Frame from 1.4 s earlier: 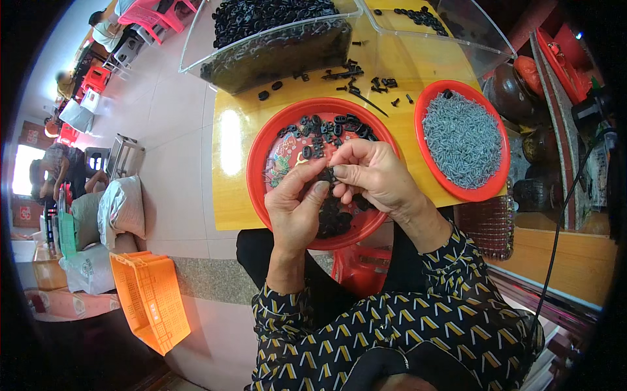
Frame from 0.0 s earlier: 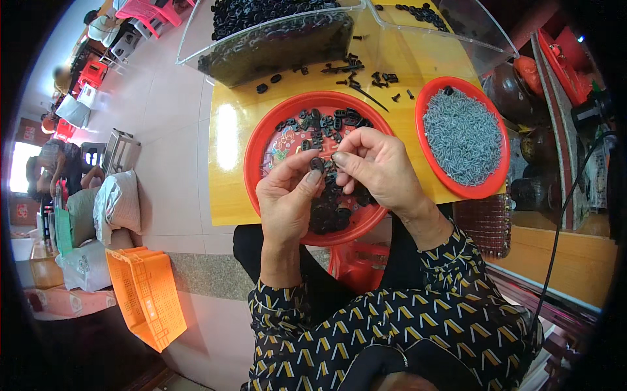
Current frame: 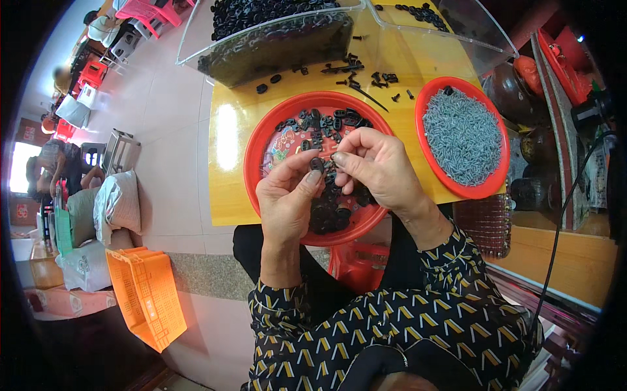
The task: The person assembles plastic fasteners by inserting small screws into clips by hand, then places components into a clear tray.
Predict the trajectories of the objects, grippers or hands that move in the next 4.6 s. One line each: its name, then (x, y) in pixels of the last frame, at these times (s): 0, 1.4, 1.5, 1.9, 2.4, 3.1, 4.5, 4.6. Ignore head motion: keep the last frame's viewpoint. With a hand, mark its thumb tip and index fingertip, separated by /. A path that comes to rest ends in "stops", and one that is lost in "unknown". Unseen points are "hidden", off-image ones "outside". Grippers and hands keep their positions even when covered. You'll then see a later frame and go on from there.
black oval plastic clip housing: (316, 164) (324, 169) (327, 170) (327, 170) (329, 172) (320, 160) hidden hidden
small black plastic clip insert: (332, 161) (330, 162) hidden hidden hidden (328, 160) (354, 191) (354, 191)
left hand: (319, 172)/(314, 150) (326, 178)/(322, 155) (329, 180)/(325, 156) (328, 181)/(323, 157) (331, 183)/(327, 159) (319, 165)/(315, 144) (343, 194)/(344, 193) (343, 194)/(345, 194)
right hand: (339, 156)/(335, 155) (335, 164)/(334, 160) (338, 163)/(336, 159) (338, 166)/(337, 163) (341, 168)/(341, 164) (335, 159)/(335, 157) (360, 193)/(357, 186) (360, 195)/(357, 188)

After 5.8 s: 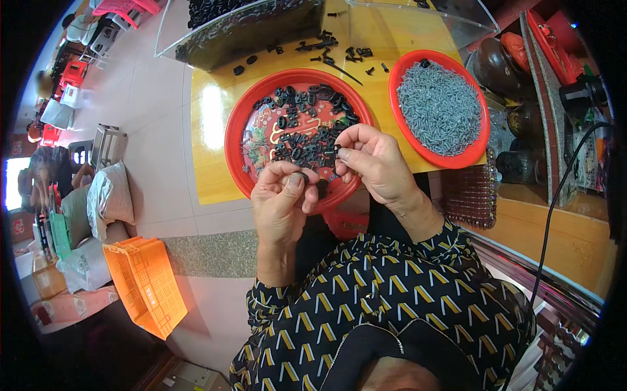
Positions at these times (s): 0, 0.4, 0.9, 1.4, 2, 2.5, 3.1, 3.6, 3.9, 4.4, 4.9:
black oval plastic clip housing: (303, 178) (309, 174) (312, 176) (313, 174) (306, 182) (311, 180) (319, 180) (320, 182) (316, 177) (311, 171) (308, 174)
small black plastic clip insert: (337, 150) (329, 161) (327, 164) (326, 154) (331, 170) (327, 174) (325, 174) hidden hidden hidden hidden
left hand: (296, 176)/(296, 166) (306, 181)/(304, 162) (312, 181)/(307, 164) (311, 179)/(306, 166) (310, 194)/(301, 170) (316, 194)/(305, 170) (320, 191)/(312, 170) (318, 189)/(313, 173) (317, 183)/(314, 169) (311, 179)/(304, 158) (308, 184)/(300, 165)
right hand: (341, 152)/(336, 143) (335, 163)/(329, 157) (334, 163)/(327, 157) (333, 155)/(327, 146) (339, 165)/(334, 159) (332, 177)/(329, 170) (329, 178)/(325, 172) (329, 178)/(326, 176) (322, 176)/(322, 175) (321, 161)/(317, 163) (319, 167)/(314, 173)

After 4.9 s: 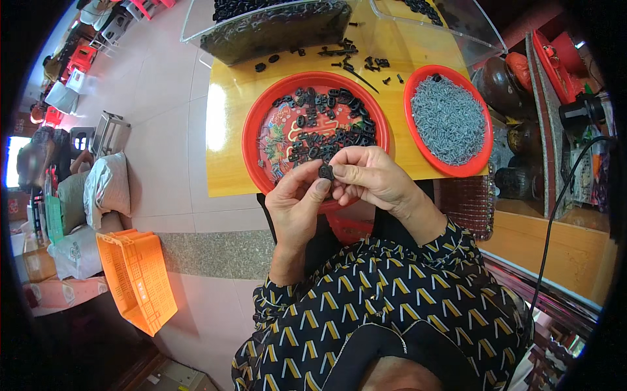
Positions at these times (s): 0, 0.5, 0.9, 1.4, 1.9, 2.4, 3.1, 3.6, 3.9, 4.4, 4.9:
small black plastic clip insert: hidden hidden hidden hidden hidden hidden (327, 164) (327, 165) (327, 165) (339, 155) (357, 147)
left hand: (325, 182)/(318, 163) (309, 176)/(303, 163) (267, 161)/(264, 151) (276, 130)/(279, 126) (281, 136)/(282, 131) (289, 141)/(290, 128) (307, 165)/(302, 154) (310, 166)/(305, 154) (314, 167)/(308, 156) (329, 154)/(326, 144) (330, 104)/(326, 93)
right hand: (338, 166)/(332, 171) (398, 33)/(387, 36) (330, 118)/(338, 115) (338, 122)/(339, 110) (335, 124)/(334, 111) (338, 124)/(335, 117) (330, 169)/(329, 158) (330, 170)/(329, 164) (330, 170)/(329, 166) (342, 162)/(338, 156) (358, 151)/(356, 145)

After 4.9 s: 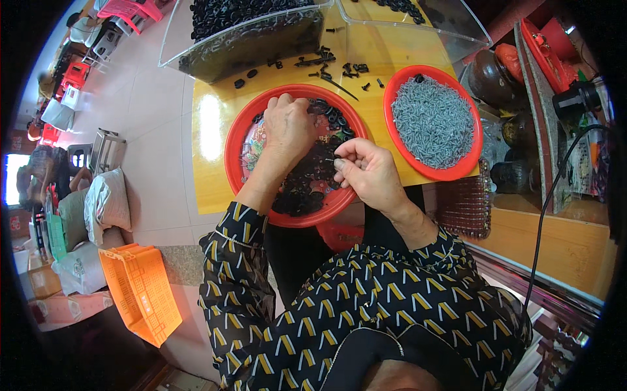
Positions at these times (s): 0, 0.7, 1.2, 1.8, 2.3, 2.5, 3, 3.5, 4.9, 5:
small black plastic clip insert: (337, 158) (319, 179) (314, 188) (314, 190) hidden hidden hidden hidden hidden hidden
black oval plastic clip housing: hidden (293, 183) (299, 193) (307, 195) (308, 195) (312, 199) (307, 195) hidden hidden hidden
left hand: (310, 115)/(306, 104) (290, 187)/(291, 169) (296, 199)/(296, 181) (306, 202)/(303, 183) (305, 203)/(302, 185) (309, 204)/(308, 188) (307, 203)/(305, 186) (268, 180)/(262, 167) (263, 159)/(268, 154) (262, 161)/(266, 156)
right hand: (338, 162)/(336, 156) (324, 182)/(320, 177) (316, 191)/(317, 184) (316, 193)/(316, 188) (317, 195)/(317, 192) (318, 198)/(318, 195) (311, 195)/(314, 192) (387, 38)/(378, 44) (322, 122)/(320, 119) (321, 130)/(322, 128)

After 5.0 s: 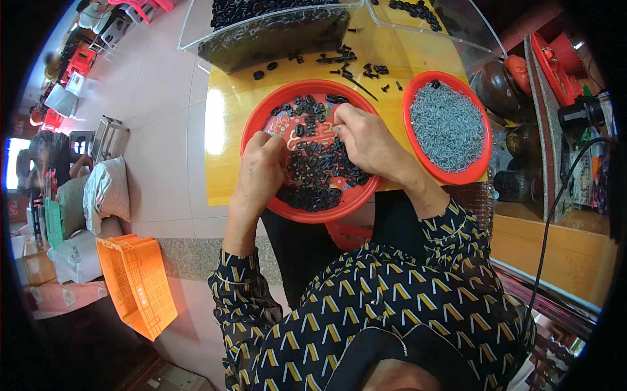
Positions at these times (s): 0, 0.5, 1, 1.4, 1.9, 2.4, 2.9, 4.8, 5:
small black plastic clip insert: hidden hidden hidden hidden (340, 170) (335, 183) (334, 185) (372, 155) (353, 164)
black oval plastic clip housing: hidden hidden hidden hidden hidden hidden hidden (341, 136) (332, 161)
left hand: (278, 155)/(282, 150) (279, 158)/(277, 147) (282, 167)/(274, 159) (282, 170)/(285, 161) (304, 179)/(308, 176) (317, 185)/(311, 175) (320, 186)/(314, 176) (341, 139)/(345, 133) (328, 161)/(331, 146)
right hand: (341, 127)/(342, 125) (329, 163)/(323, 160) (295, 171)/(297, 172) (310, 165)/(308, 162) (343, 170)/(339, 169) (340, 185)/(335, 179) (338, 188)/(337, 185) (380, 155)/(376, 152) (360, 163)/(353, 162)

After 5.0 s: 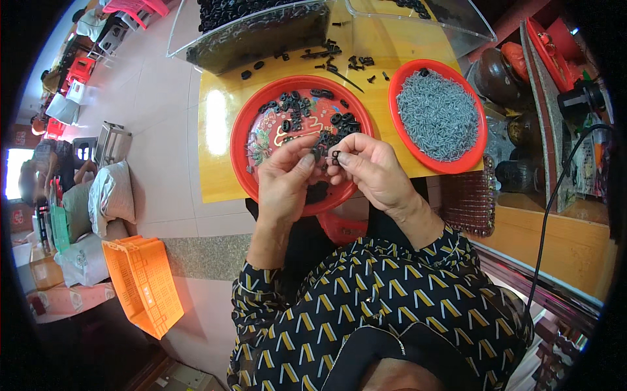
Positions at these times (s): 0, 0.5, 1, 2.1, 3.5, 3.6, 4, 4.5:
small black plastic clip insert: (336, 156) (332, 158) (331, 163) (329, 175) hidden hidden hidden hidden
black oval plastic clip housing: (315, 154) (316, 166) (315, 178) (318, 181) (318, 178) (317, 177) (316, 175) (380, 31)
left hand: (312, 155)/(314, 139) (313, 170)/(310, 160) (322, 180)/(316, 170) (317, 190)/(314, 169) (316, 185)/(315, 169) (315, 184)/(314, 168) (314, 184)/(311, 165) (275, 169)/(272, 157)
right hand: (342, 155)/(336, 154) (340, 157)/(333, 155) (338, 162)/(332, 160) (332, 176)/(333, 175) (324, 177)/(325, 175) (323, 176)/(325, 175) (323, 175)/(323, 173) (389, 54)/(377, 59)

